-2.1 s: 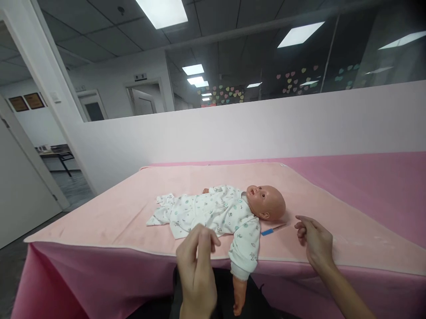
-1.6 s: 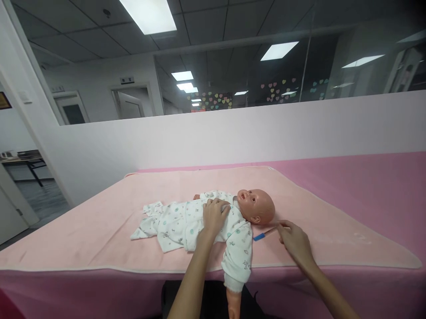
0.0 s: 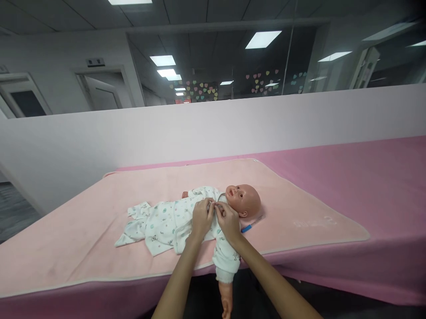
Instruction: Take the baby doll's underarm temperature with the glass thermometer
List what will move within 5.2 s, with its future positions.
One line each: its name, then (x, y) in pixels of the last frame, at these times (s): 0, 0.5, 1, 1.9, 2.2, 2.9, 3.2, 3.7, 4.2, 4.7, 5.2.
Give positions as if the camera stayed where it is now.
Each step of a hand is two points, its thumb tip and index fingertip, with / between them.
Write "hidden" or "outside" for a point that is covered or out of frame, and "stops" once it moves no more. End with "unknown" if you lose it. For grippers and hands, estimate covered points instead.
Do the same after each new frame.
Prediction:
white patterned baby onesie: (185, 221) (187, 220) (186, 221) (186, 222) (186, 223) (188, 225) (188, 227) (186, 229) stops
left hand: (213, 203)/(216, 204) (213, 206)/(214, 205) (214, 206)/(215, 205) (213, 204)/(214, 204) (213, 208)/(215, 207) (213, 207)/(215, 205) (213, 207)/(215, 204) (206, 211)/(207, 206) (208, 216)/(208, 217) stops
right hand: (218, 207)/(215, 205) (219, 208)/(216, 206) (218, 208)/(216, 207) (218, 207)/(214, 206) (217, 208)/(215, 205) (219, 207)/(216, 204) (219, 206)/(215, 203) (224, 205)/(221, 203) (219, 212)/(214, 206) (211, 215)/(208, 210) (210, 215)/(211, 215)

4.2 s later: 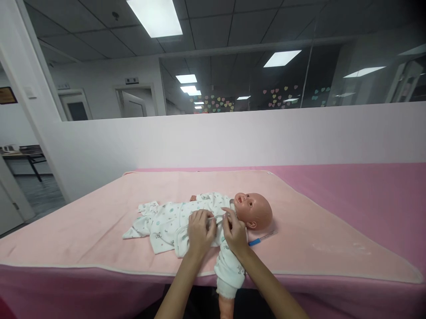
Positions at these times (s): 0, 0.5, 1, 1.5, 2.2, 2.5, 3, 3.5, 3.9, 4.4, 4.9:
left hand: (214, 219)/(214, 221) (212, 219)/(213, 219) (211, 220)/(213, 220) (210, 219)/(213, 219) (200, 226)/(202, 222) (196, 227)/(197, 228) (195, 224)/(197, 221) (196, 225)/(198, 225) (194, 224)/(195, 225) (208, 208)/(209, 208) (202, 184)/(203, 185)
right hand: (226, 217)/(221, 210) (217, 219)/(214, 214) (216, 219)/(217, 220) (215, 221)/(214, 216) (216, 221)/(218, 223) (216, 221)/(219, 224) (216, 221)/(219, 224) (217, 221)/(219, 225) (216, 220)/(219, 224) (271, 229)/(264, 225) unknown

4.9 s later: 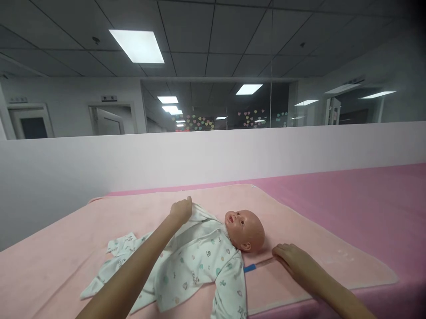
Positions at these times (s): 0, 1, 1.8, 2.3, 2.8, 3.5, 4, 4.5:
white patterned baby onesie: (182, 262) (178, 254) (187, 255) (188, 258) (184, 260) stops
left hand: (190, 207)/(192, 208) (201, 193)/(204, 194) (170, 232)/(170, 234) (199, 211)/(199, 213) (198, 217)/(192, 225) (199, 218)/(192, 229) (197, 216)/(193, 227) (191, 218)/(193, 222)

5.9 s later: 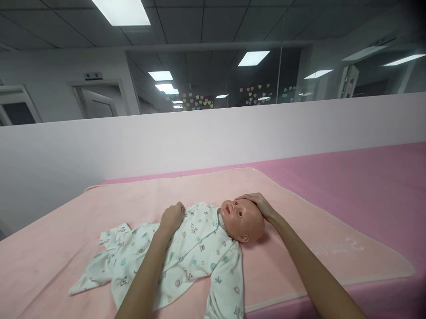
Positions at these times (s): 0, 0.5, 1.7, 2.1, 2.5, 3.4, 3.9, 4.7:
white patterned baby onesie: (178, 252) (178, 252) (178, 252) (178, 252) (178, 252) (176, 253) (174, 253) (170, 254)
left hand: (181, 208)/(183, 211) (183, 211)/(184, 212) (181, 208)/(182, 210) (181, 208)/(182, 211) (183, 208)/(183, 211) (189, 203)/(192, 205) (208, 215)/(206, 221) (206, 213)/(202, 222)
right hand: (243, 196)/(237, 200) (251, 193)/(243, 194) (267, 183)/(257, 185) (243, 195)/(236, 200) (244, 195)/(237, 200) (242, 196)/(234, 202) (241, 195)/(237, 196) (231, 182)/(233, 200)

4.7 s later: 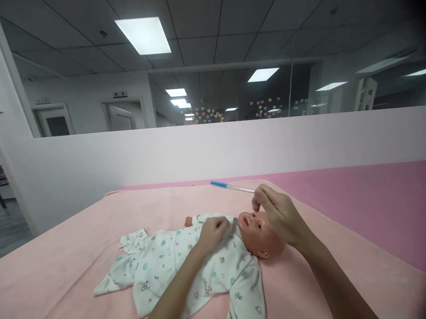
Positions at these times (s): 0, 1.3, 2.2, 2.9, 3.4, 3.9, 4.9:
glass thermometer with blue end: (237, 189) (292, 276) stops
left hand: (224, 222)/(220, 231) (230, 218)/(228, 229) (238, 229)/(235, 231) (236, 232)/(238, 229) (235, 238)/(238, 232) (233, 232)/(237, 231) (233, 229)/(232, 238)
right hand: (254, 192)/(255, 210) (310, 274)/(304, 268) (241, 239)/(238, 232) (238, 236)/(235, 231) (237, 237)/(234, 232) stops

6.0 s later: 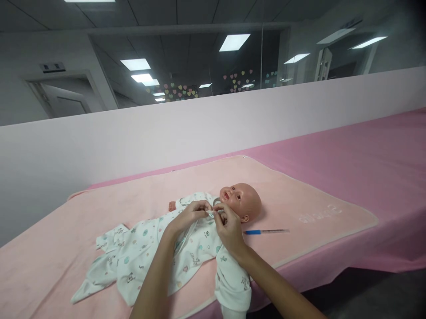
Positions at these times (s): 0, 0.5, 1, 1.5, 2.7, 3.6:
left hand: (209, 215)/(211, 215) (211, 216)/(211, 216) (208, 213)/(211, 208) (209, 213)/(210, 206) (193, 225)/(195, 219) (192, 223)/(194, 219)
right hand: (216, 213)/(213, 212) (216, 211)/(215, 211) (214, 216)/(209, 211) (215, 216)/(210, 215) (199, 220)/(192, 227) (199, 226)/(195, 229)

